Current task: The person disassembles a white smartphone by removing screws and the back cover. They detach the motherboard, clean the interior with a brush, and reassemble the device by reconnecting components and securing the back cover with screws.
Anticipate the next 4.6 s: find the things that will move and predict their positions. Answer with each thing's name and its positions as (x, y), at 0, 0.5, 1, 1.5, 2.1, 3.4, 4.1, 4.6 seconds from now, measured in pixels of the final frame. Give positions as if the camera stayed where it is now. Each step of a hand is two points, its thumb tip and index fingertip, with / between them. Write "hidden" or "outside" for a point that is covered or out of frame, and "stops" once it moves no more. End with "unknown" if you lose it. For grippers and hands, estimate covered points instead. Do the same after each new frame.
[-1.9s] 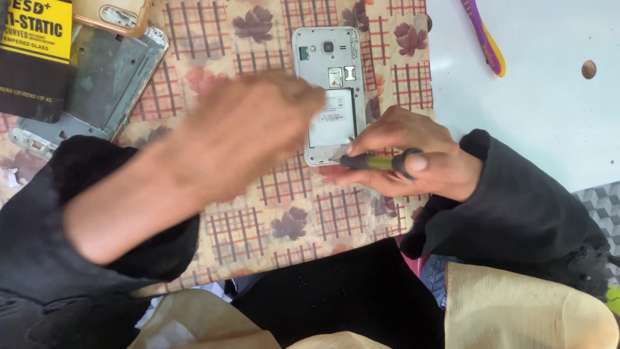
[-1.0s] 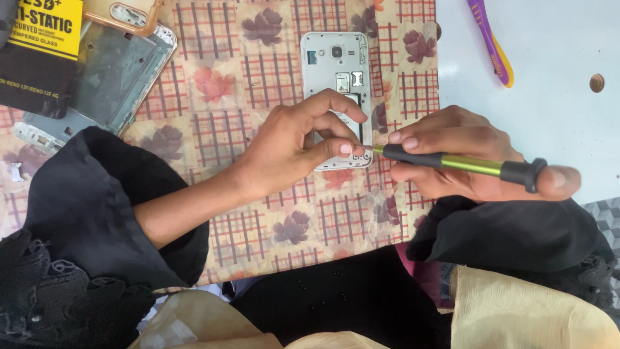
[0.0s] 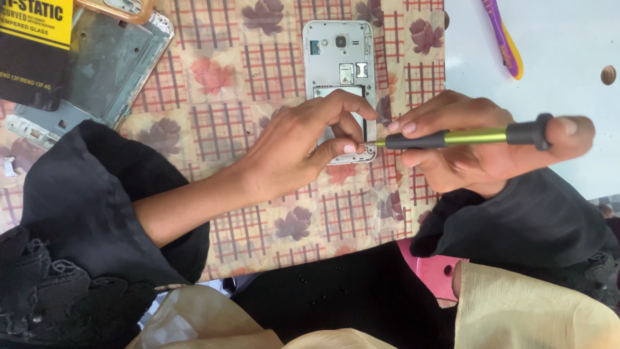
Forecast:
green and black precision screwdriver: (459, 138) (455, 124) (447, 135) (437, 143) (428, 137) (431, 139) (421, 129) (423, 138)
left hand: (351, 144)/(367, 114) (350, 151)/(366, 122) (356, 157)/(370, 115) (359, 146)/(365, 103) (353, 143)/(364, 106) (353, 143)/(364, 108) (350, 140)/(361, 106) (349, 138)/(360, 105)
right hand: (401, 151)/(478, 116) (410, 145)/(525, 97) (409, 152)/(506, 104) (406, 165)/(494, 117) (404, 174)/(470, 116) (404, 177)/(470, 118) (403, 160)/(453, 106) (401, 169)/(453, 129)

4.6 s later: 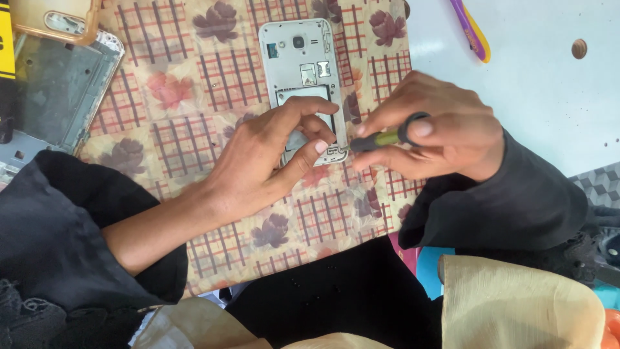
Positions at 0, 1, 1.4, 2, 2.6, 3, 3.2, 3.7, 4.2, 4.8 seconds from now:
green and black precision screwdriver: (386, 139) (386, 150) (388, 156) (384, 154) (375, 156) (366, 157) (365, 147) (401, 154) (402, 170) (398, 171)
left hand: (320, 142)/(326, 109) (224, 118)/(219, 94) (152, 132)/(158, 136) (193, 93)/(195, 85) (182, 103)/(184, 111) (268, 144)/(273, 148) (306, 183)/(312, 187) (317, 170)/(306, 158) (318, 169)/(309, 159) (320, 173)/(314, 158)
right hand: (372, 170)/(406, 130) (362, 180)/(419, 134) (360, 183)/(412, 148) (360, 175)/(413, 137) (355, 171)/(398, 148) (351, 169)/(384, 144) (357, 165)/(389, 124) (378, 181)/(371, 147) (381, 186)/(360, 158) (374, 186)/(359, 163)

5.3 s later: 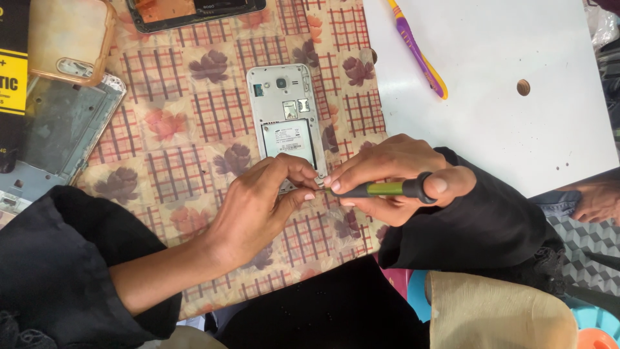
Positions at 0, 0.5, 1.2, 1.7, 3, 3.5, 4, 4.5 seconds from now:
green and black precision screwdriver: (380, 189) (376, 189) (366, 173) (322, 177) (288, 186) (302, 186) (293, 175) (288, 181)
left hand: (311, 195)/(304, 178) (308, 195)/(306, 179) (282, 167)/(282, 135) (202, 138)/(205, 137) (236, 160)/(234, 138) (264, 149)/(252, 128) (261, 153)/(251, 121) (261, 148)/(249, 118)
right hand: (369, 202)/(342, 187) (391, 189)/(340, 191) (339, 196)/(368, 149) (303, 194)/(339, 158) (288, 195)/(302, 179) (286, 209)/(310, 171) (290, 191)/(297, 156) (274, 207)/(286, 173)

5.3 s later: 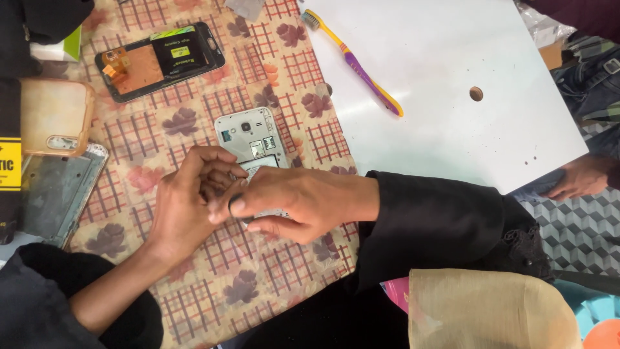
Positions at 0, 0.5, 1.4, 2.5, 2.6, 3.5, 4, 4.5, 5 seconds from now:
green and black precision screwdriver: (239, 209) (285, 191) (262, 185) (283, 181) (283, 181) (280, 177) (282, 95) (279, 100) (256, 110)
left hand: (237, 187)/(225, 158) (238, 185)/(225, 156) (241, 190)/(227, 158) (239, 193)/(228, 163) (242, 195)/(230, 165) (242, 190)/(229, 163) (210, 169)/(200, 138) (211, 173)/(203, 142) (233, 198)/(225, 169)
right hand: (253, 232)/(241, 210) (262, 222)/(304, 178) (252, 213)/(263, 168) (254, 203)/(308, 171) (253, 200)/(306, 171) (259, 199)/(301, 164) (265, 119)/(301, 64) (264, 124)/(288, 77) (252, 127)/(256, 86)

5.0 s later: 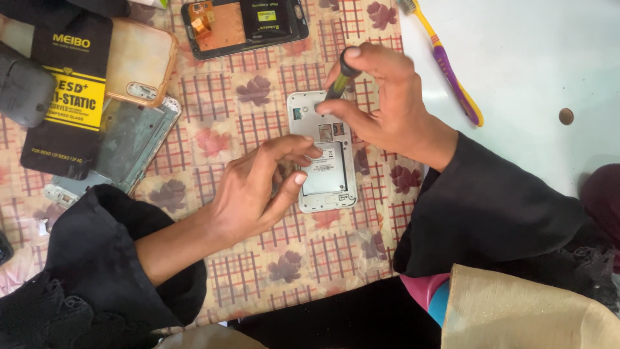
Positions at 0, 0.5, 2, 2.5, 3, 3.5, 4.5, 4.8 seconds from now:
green and black precision screwdriver: (340, 83) (336, 70) (328, 73) (342, 62) (378, 74) (373, 154) (358, 155) (348, 161)
left hand: (301, 171)/(298, 141) (310, 180)/(307, 157) (325, 209)/(323, 180) (330, 208)/(314, 164) (326, 206)/(317, 162) (320, 187)/(312, 143) (321, 187)/(314, 144) (320, 183)/(317, 158)
right hand: (328, 103)/(351, 57) (321, 100)/(354, 45) (316, 100)/(336, 42) (323, 96)/(360, 27) (336, 100)/(411, 36) (344, 173)/(399, 131) (338, 172)/(361, 134) (340, 176)/(352, 151)

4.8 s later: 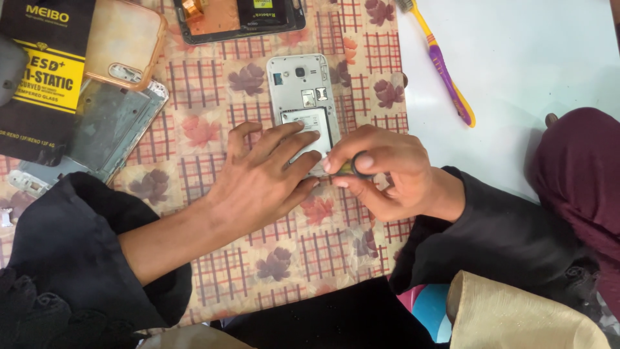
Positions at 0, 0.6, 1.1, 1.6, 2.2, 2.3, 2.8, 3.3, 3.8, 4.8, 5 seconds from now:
green and black precision screwdriver: (349, 167) (349, 167) (357, 161) (348, 166) (347, 161) (347, 160) (362, 158) (360, 160) (364, 163) (360, 159) (373, 162)
right hand: (337, 181)/(356, 157) (342, 179)/(365, 156) (355, 170)/(372, 151) (335, 179)/(360, 161) (334, 179)/(357, 151) (333, 175)/(355, 150) (341, 179)/(375, 141) (341, 179)/(371, 143) (353, 168)/(387, 144) (348, 178)/(364, 147) (357, 180)/(397, 147)

